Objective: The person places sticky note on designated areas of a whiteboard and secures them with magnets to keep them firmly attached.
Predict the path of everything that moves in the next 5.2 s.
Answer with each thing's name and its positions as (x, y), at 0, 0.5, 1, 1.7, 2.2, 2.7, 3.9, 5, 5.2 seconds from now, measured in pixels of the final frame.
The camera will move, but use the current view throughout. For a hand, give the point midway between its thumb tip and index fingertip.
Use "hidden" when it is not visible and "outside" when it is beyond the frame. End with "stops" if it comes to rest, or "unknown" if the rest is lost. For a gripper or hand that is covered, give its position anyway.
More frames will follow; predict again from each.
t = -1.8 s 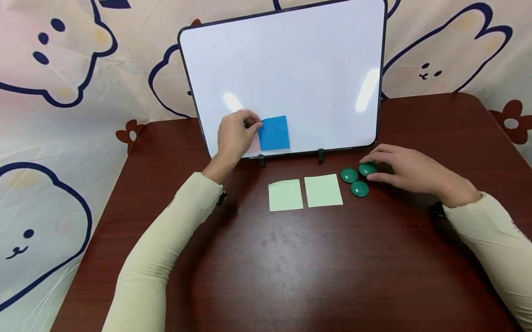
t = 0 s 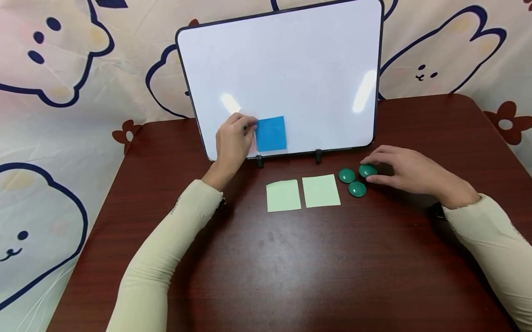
round green magnet: (368, 172) (366, 172) (368, 180) (363, 189) (351, 190) (339, 191) (314, 190) (294, 195) (289, 196)
right hand: (360, 174) (358, 176) (360, 183) (354, 191) (344, 193) (331, 193) (306, 193) (285, 198) (282, 199)

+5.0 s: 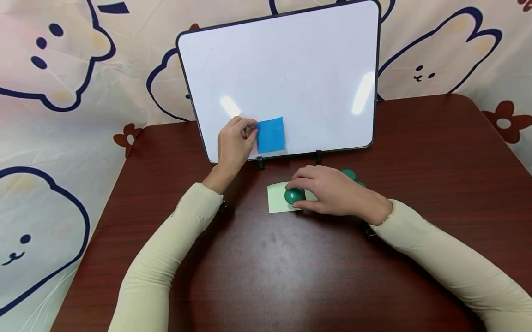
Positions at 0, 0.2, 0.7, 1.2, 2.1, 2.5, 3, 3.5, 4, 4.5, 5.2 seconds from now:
round green magnet: (294, 196) (290, 196) (281, 200) (277, 184) (260, 157) (261, 149) (267, 134) (271, 128) stops
right hand: (286, 198) (282, 200) (274, 203) (269, 187) (252, 160) (253, 153) (259, 138) (262, 130) (262, 125) (263, 126) (277, 141)

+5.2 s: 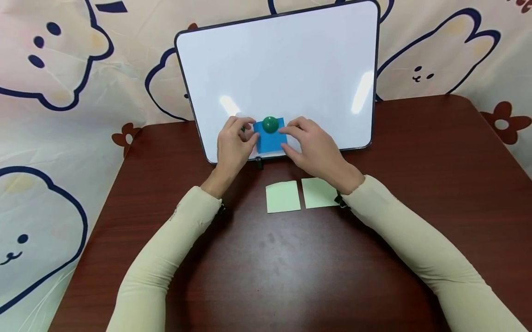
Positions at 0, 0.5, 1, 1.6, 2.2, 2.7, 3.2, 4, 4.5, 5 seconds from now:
light green sticky note: (283, 197) (283, 197) (283, 197) (283, 197) (282, 197) (285, 188) (283, 185) (284, 171) (286, 167) (287, 160)
left hand: (252, 128) (260, 154) (262, 178) (267, 187) (266, 187) (267, 178) (265, 171) (266, 158) (266, 154) (269, 148)
right hand: (276, 141) (291, 162) (318, 163) (345, 167) (337, 179) (338, 177) (341, 176) (343, 176) (346, 178) (348, 178)

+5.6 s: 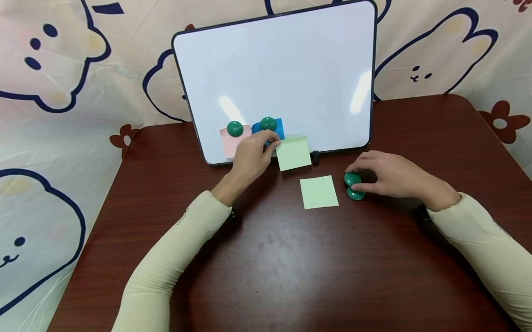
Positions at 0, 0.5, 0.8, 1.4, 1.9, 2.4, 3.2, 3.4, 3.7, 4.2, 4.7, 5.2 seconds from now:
light green sticky note: (293, 153) (295, 146) (299, 141) (304, 134) stops
round green magnet: (352, 180) (355, 182) (355, 183) (355, 184) (355, 183) (354, 183) (361, 185) (360, 186) (362, 189) (362, 190) (361, 193) (359, 196)
left hand: (274, 142) (276, 135) (279, 129) (285, 122) stops
right hand: (346, 183) (348, 184) (347, 186) (348, 187) (348, 187) (347, 187) (354, 186) (354, 188) (356, 191) (356, 192) (355, 195) (352, 198)

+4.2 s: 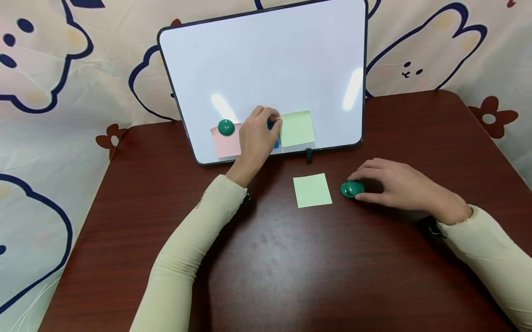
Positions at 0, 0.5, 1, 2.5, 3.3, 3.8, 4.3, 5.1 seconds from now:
round green magnet: (355, 188) (354, 191) (352, 194) (322, 198) (317, 189) (313, 181) (310, 169) (311, 153)
right hand: (349, 190) (348, 193) (345, 196) (314, 201) (310, 193) (306, 184) (303, 172) (304, 155)

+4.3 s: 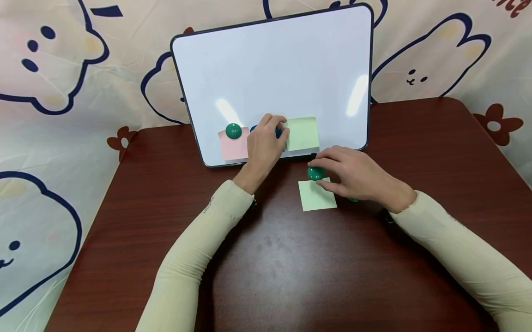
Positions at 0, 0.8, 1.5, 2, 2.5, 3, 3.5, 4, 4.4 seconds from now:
round green magnet: (316, 172) (317, 156) (313, 144) (311, 137) (307, 132) (305, 129) (302, 125) stops
right hand: (309, 175) (310, 159) (308, 146) (306, 139) (301, 134) (299, 131) (296, 127) stops

